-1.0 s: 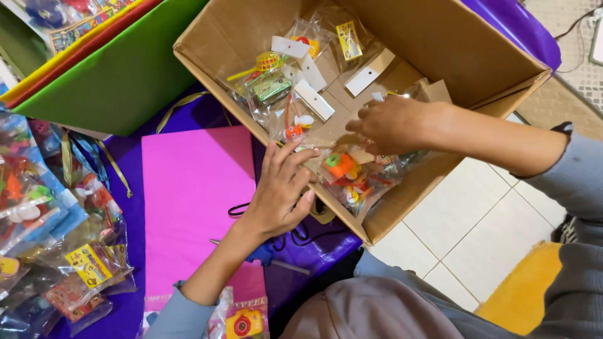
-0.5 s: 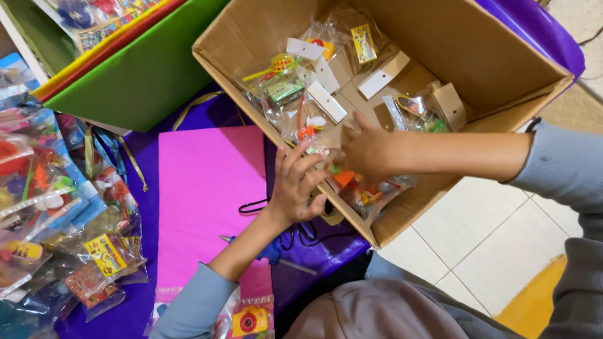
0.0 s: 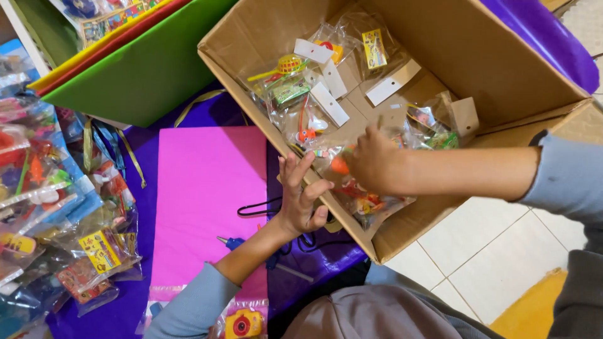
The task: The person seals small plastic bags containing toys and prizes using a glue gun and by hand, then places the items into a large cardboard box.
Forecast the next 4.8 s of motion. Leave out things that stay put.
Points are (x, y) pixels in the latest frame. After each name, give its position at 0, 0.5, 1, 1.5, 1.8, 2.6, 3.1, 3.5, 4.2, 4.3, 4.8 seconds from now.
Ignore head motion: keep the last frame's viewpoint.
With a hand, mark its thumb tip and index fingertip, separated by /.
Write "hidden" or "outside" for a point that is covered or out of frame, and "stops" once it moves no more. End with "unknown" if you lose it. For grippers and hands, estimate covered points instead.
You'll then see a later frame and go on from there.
small clear bag of pastel beads: (326, 153) (315, 148) (324, 155) (344, 164) (282, 166) outside outside outside outside outside outside
bagged orange toy with white header card: (343, 169) (344, 183) (359, 181) (362, 186) stops
left hand: (326, 210)/(333, 183) (327, 212)/(333, 185) (319, 207)/(330, 182) (283, 205)/(310, 180) (249, 217)/(287, 206) outside outside outside (239, 333)/(227, 317) (254, 321)/(243, 307) (283, 305)/(285, 302)
right hand: (358, 180)/(354, 164) (332, 170)/(344, 160) (337, 166)/(356, 162) (345, 134)/(327, 119) (307, 145)/(296, 123) (208, 332)/(185, 319) outside/(197, 337) outside outside outside outside/(294, 327)

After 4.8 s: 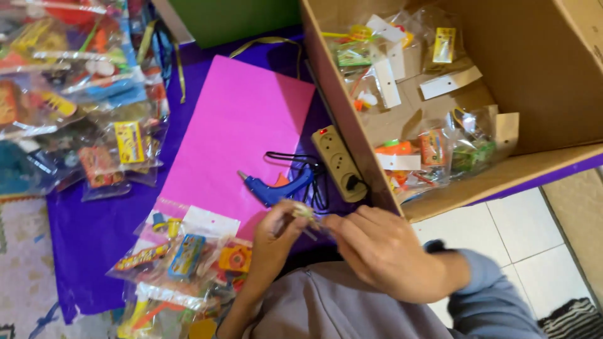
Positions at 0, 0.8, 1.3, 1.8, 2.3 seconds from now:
small clear bag of pastel beads: (307, 217) (347, 179) (317, 175) (316, 174) (300, 172)
left hand: (306, 217)/(308, 217) (331, 184)/(330, 180) (308, 172)/(313, 176) (297, 174)/(296, 180) (288, 176)/(286, 168)
right hand: (331, 235)/(325, 223) (406, 191)/(388, 177) (381, 252)/(364, 252) (340, 221)/(341, 209) (324, 202)/(314, 182)

